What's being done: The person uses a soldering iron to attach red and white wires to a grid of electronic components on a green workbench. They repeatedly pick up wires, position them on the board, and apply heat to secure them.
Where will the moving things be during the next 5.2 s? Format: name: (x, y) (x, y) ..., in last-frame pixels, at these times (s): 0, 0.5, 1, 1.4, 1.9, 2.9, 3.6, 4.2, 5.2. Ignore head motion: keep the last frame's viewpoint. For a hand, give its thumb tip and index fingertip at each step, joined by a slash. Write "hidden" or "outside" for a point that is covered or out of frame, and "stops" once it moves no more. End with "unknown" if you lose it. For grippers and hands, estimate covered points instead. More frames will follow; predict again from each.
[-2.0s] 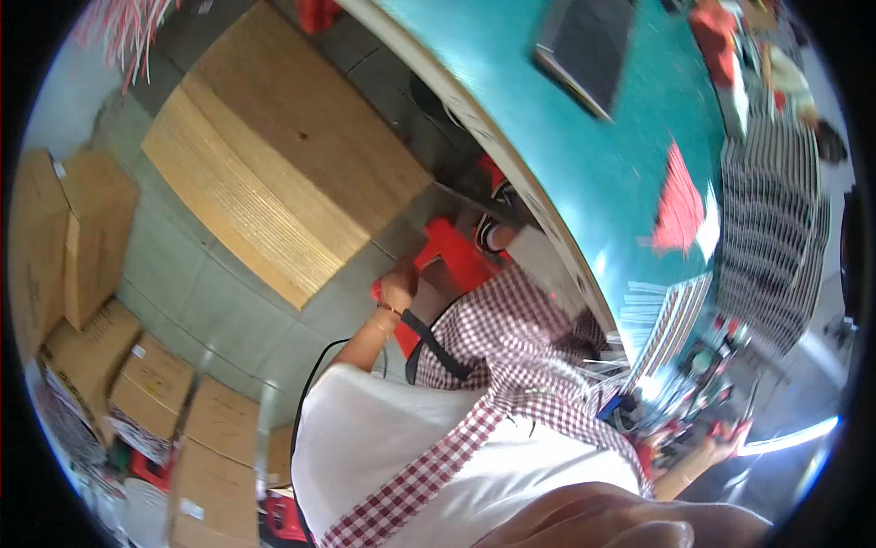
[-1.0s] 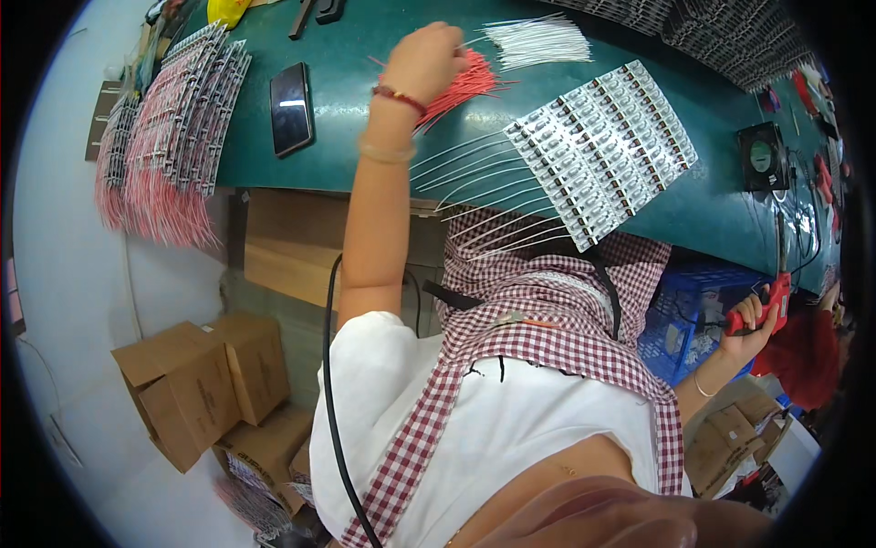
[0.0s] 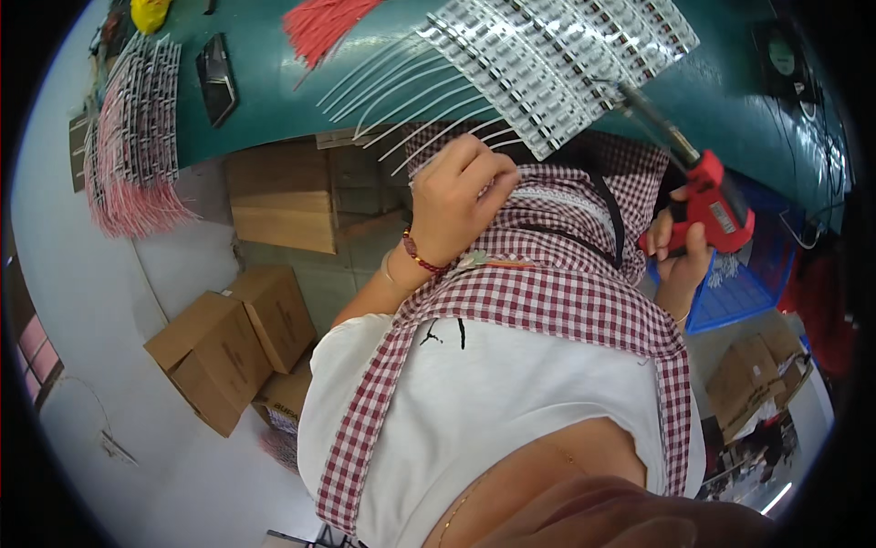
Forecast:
red soldering gun: (709, 192) (641, 236) (641, 243) (655, 242) (723, 125) (741, 122) (745, 115) (748, 122) hidden
white circuit board panel with wires: (561, 44) (555, 57) (551, 60) (547, 58) (561, 31) stops
small bunch of red wires: hidden hidden hidden hidden hidden (335, 15) outside (344, 26) outside
left hand: (505, 178)/(504, 169) (510, 146)/(505, 144) (511, 149)/(507, 147) (512, 150)/(506, 146) (535, 169)/(550, 114) outside outside (382, 16)/(374, 11) outside
right hand: (704, 229)/(674, 189) (619, 268)/(618, 258) (615, 257)/(618, 250) (631, 271)/(629, 250) (726, 143)/(690, 108) (742, 134)/(714, 104) (747, 130)/(717, 100) (750, 135)/(722, 105) unknown

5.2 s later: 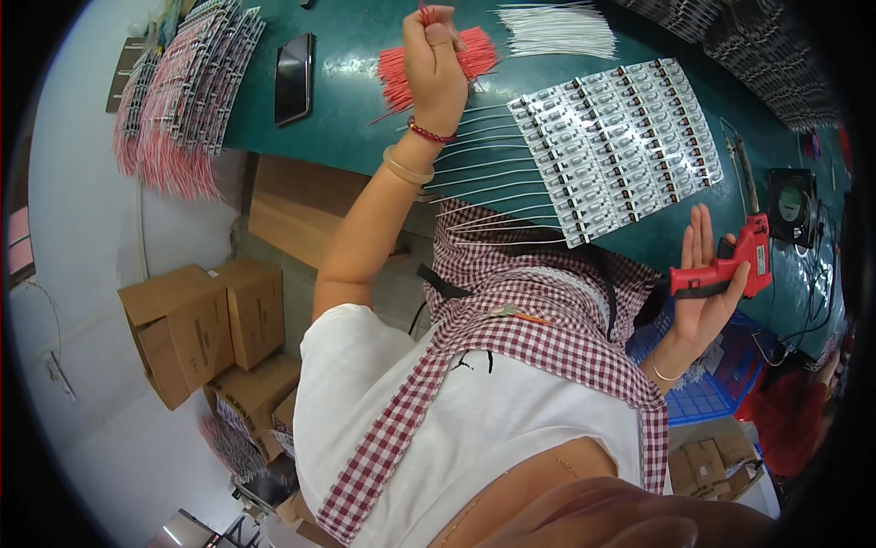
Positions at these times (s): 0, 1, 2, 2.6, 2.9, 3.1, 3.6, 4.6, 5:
red soldering gun: hidden (745, 256) (743, 243) (749, 246) (747, 246) (734, 264) (713, 261) (691, 297) (700, 298)
small bunch of red wires: (427, 27) (424, 45) (418, 35) (525, 118) (648, 286) (658, 307) (645, 282) (573, 257) (584, 277)
left hand: (439, 21)/(452, 12) (444, 29)/(448, 23) (422, 29)/(435, 17) (546, 116)/(555, 115) (635, 292)/(637, 286) (641, 321)/(646, 314) (643, 287)/(644, 278) (619, 305)/(616, 290) (625, 321)/(624, 306)

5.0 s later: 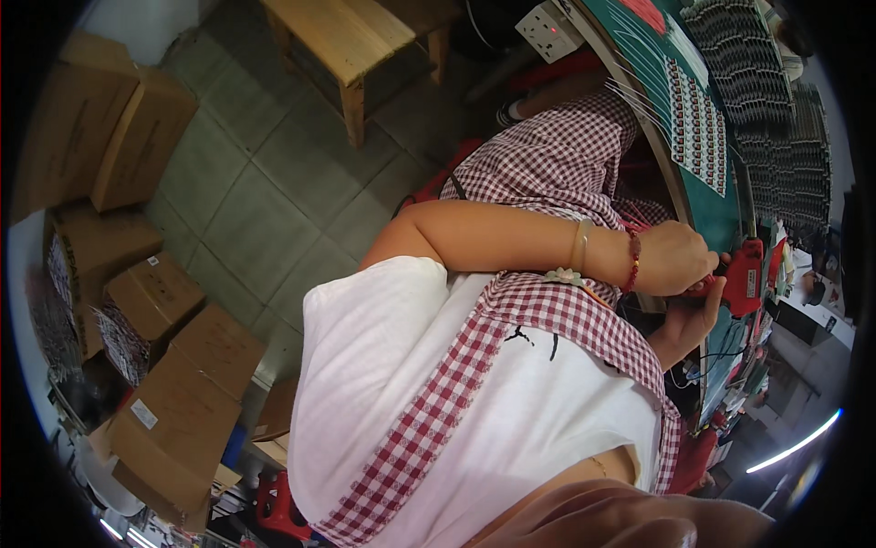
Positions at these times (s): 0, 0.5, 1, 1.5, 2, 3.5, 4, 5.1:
red soldering gun: (743, 271) (738, 264) (760, 256) (764, 233) (751, 247) (716, 234) (708, 235) (709, 253)
small bunch of red wires: (650, 233) (640, 217) (701, 207) (738, 218) (695, 66) (682, 71) (676, 72) (673, 80)
left hand: (690, 280)/(689, 266) (688, 267)/(690, 254) (721, 244)/(723, 241) (743, 230)/(744, 226) (707, 100)/(714, 101) (695, 108)/(705, 108) (691, 110)/(700, 109) (686, 120)/(698, 119)
right hand: (719, 283)/(721, 255) (700, 263)/(717, 249) (728, 252)/(742, 239) (750, 241)/(744, 221) (749, 259)/(732, 241) (710, 248)/(703, 241) (698, 251)/(696, 252) (698, 264)/(694, 252)

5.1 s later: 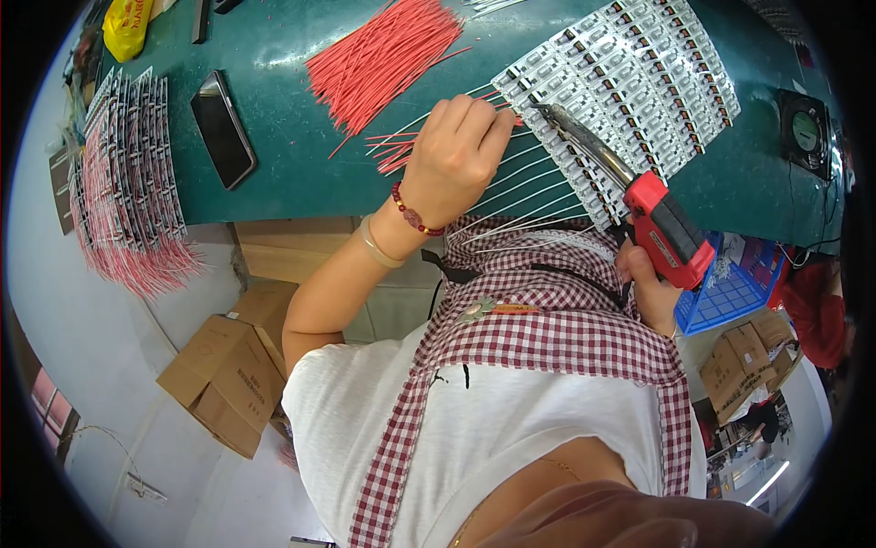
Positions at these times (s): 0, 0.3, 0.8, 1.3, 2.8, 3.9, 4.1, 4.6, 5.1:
red soldering gun: (657, 212) (653, 214) (653, 224) (651, 231) (647, 239) (644, 235) (644, 236) (643, 235) (657, 241)
small bunch of red wires: (431, 142) (433, 140) (443, 154) (447, 155) (451, 167) stops
left hand: (494, 134)/(507, 113) (493, 134)/(507, 113) (502, 148)/(519, 128) (505, 146)/(517, 132) (511, 163)/(522, 142) stops
right hand: (627, 247)/(632, 221) (626, 249)/(633, 220) (626, 257)/(630, 232) (616, 268)/(619, 248) (616, 270)/(624, 244) (613, 267)/(620, 242) (614, 266)/(617, 253) (615, 264)/(617, 260) (628, 275)/(630, 236)

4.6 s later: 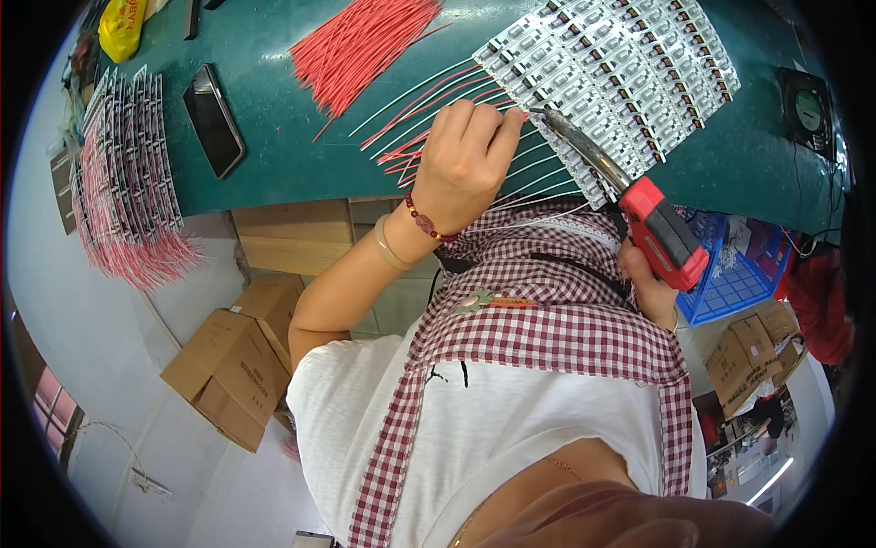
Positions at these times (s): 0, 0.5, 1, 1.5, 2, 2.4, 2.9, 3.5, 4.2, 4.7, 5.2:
red soldering gun: (652, 216) (667, 222) (657, 223) (661, 229) (655, 237) (664, 241) (656, 241) (656, 242) (652, 238) (662, 246) (651, 242)
small bunch of red wires: (438, 145) (439, 142) (446, 151) (444, 149) (453, 160) (451, 158) (458, 166) (458, 167) (458, 165) (458, 161) (464, 172)
left hand: (502, 134)/(517, 111) (503, 132)/(516, 113) (509, 144)/(525, 125) (508, 141)/(523, 124) (513, 151)/(531, 135) (511, 149)/(530, 136) (514, 158)/(533, 146) (518, 156)/(534, 148) (520, 154)/(534, 146) (521, 155)/(535, 147) (523, 159)/(539, 152)
right hand: (623, 248)/(625, 244) (637, 259)/(638, 217) (627, 259)/(628, 241) (624, 263)/(625, 253) (624, 268)/(625, 255) (629, 271)/(627, 259) (624, 274)/(624, 259) (623, 270)/(624, 260) (620, 269)/(623, 255) (629, 277)/(627, 265) (620, 272)/(621, 263)

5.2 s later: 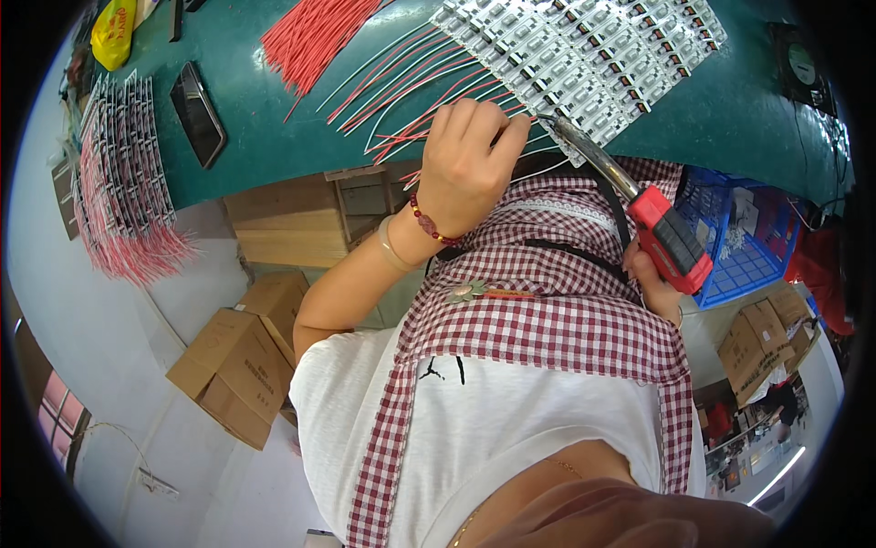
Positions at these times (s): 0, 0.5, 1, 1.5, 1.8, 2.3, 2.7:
red soldering gun: (658, 222) (669, 229) (667, 229) (674, 229) (674, 223) (712, 216) (723, 209)
small bunch of red wires: (446, 151) (446, 149) (448, 155) (450, 152) (444, 152) (428, 132) (428, 132)
left hand: (508, 132)/(525, 122) (510, 132)/(524, 123) (511, 138)/(526, 127) (513, 136)/(527, 125) (513, 134)/(523, 118) outside outside
right hand: (626, 256)/(627, 246) (632, 261)/(632, 253) (627, 261)/(631, 249) (636, 259)/(634, 251) (642, 254)/(638, 253) (684, 250)/(679, 204) (695, 244)/(688, 195)

